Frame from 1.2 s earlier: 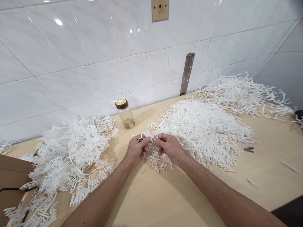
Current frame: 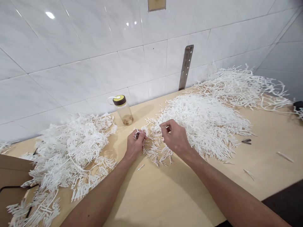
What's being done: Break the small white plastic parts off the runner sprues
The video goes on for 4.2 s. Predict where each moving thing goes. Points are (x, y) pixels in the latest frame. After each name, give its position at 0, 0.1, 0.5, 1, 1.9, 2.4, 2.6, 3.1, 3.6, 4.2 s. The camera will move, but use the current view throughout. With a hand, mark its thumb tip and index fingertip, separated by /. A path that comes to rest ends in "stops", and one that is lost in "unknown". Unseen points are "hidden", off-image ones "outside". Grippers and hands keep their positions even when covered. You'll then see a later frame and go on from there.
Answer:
white plastic runner sprue: (143, 132) (143, 132) (141, 132) (135, 126) (148, 132) stops
small heap of loose white plastic parts: (158, 153) (158, 153) (158, 153) (162, 134) hidden hidden hidden hidden hidden hidden
left hand: (146, 131)/(145, 137) (146, 130)/(144, 137) (143, 128)/(142, 135) (135, 127)/(132, 131) (152, 133)/(147, 139) (151, 132)/(147, 139) (152, 133)/(148, 139) (153, 134)/(148, 138) (153, 135)/(149, 141) (154, 136)/(149, 142)
right hand: (161, 129)/(161, 129) (164, 126)/(164, 127) (152, 141)/(149, 145) (153, 147)/(144, 140) (160, 127)/(156, 124) (160, 126)/(156, 128) (158, 127)/(157, 133) (156, 128)/(158, 137) (154, 129)/(158, 138) (152, 131)/(154, 138)

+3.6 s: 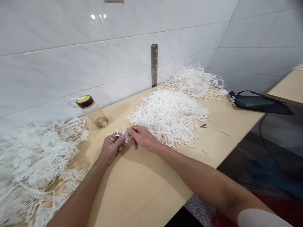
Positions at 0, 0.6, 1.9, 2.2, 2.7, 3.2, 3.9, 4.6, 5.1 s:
left hand: (127, 136)/(124, 142) (128, 136)/(124, 143) (129, 140)/(129, 145) (128, 139)/(129, 145) (127, 138)/(126, 145) (127, 138)/(128, 144) (129, 140)/(129, 147) (128, 139)/(129, 144) (130, 140)/(129, 143)
right hand: (127, 129)/(132, 137) (125, 132)/(129, 138) (132, 135)/(131, 137) (133, 135)/(132, 137) (137, 128)/(137, 130) (132, 135)/(129, 136) (137, 133)/(136, 137) (132, 135)/(131, 139) (133, 136)/(132, 140)

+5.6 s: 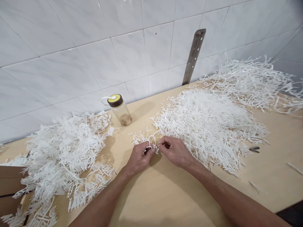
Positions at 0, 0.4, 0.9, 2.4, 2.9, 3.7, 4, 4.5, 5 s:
white plastic runner sprue: (151, 143) (151, 142) (150, 142) (147, 139) (147, 139) (146, 138) (149, 136) (155, 144) (156, 141)
left hand: (155, 149)/(153, 154) (153, 147)/(151, 152) (154, 146)/(149, 152) (151, 141)/(146, 147) (152, 144)/(148, 149) (153, 147)/(150, 152) (155, 152)/(156, 157) (163, 161)/(163, 166) (160, 159)/(159, 167)
right hand: (160, 145)/(159, 149) (162, 139)/(161, 138) (158, 144)/(157, 148) (165, 137)/(166, 141) (157, 146)/(155, 144) (159, 155)/(158, 160) (166, 140)/(167, 142) (164, 135)/(165, 132) (163, 140)/(161, 142)

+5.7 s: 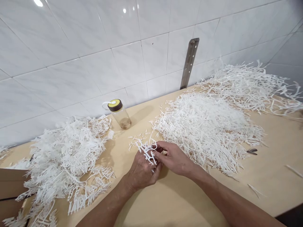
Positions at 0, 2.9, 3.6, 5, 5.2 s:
left hand: (160, 163)/(165, 161) (159, 180)/(157, 187) (112, 142)/(110, 135) (94, 155)/(89, 144) (105, 159)/(103, 149)
right hand: (154, 153)/(154, 156) (188, 118)/(183, 110) (149, 158)/(142, 159) (99, 143)/(99, 148) (100, 137)/(98, 144)

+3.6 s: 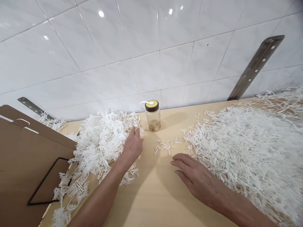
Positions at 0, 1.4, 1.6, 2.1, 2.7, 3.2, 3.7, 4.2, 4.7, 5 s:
white plastic runner sprue: hidden (133, 137) (135, 137) (129, 135) (145, 145) (167, 196) (188, 211) (203, 162) (175, 166) (175, 173)
scatter of small white plastic parts: (166, 146) (166, 146) (166, 146) (166, 146) (166, 146) (166, 146) (199, 144) hidden hidden hidden
left hand: (141, 139)/(140, 131) (130, 148)/(128, 136) (134, 153)/(134, 143) (128, 154)/(120, 140) (119, 159)/(125, 143) (158, 169)/(153, 150) (210, 160)/(198, 138) (178, 139)/(199, 147) (178, 167)/(174, 173) (186, 164)/(185, 163)
right hand: (181, 170)/(172, 167) (134, 138)/(132, 141) (137, 132)/(132, 137) (136, 122)/(132, 132) (149, 124)/(141, 130) (168, 214)/(179, 222) outside (208, 138)/(196, 143) (190, 149)/(193, 157) (187, 156)/(186, 160)

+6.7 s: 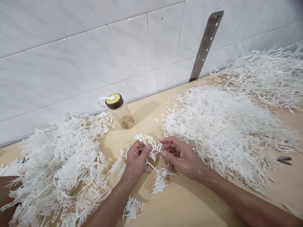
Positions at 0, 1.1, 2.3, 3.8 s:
left hand: (151, 144)/(146, 148) (157, 151)/(151, 159) (153, 147)/(150, 157) (153, 147)/(153, 159)
right hand: (162, 152)/(160, 145) (159, 150)/(162, 145) (167, 143)/(167, 143) (169, 141)/(169, 137)

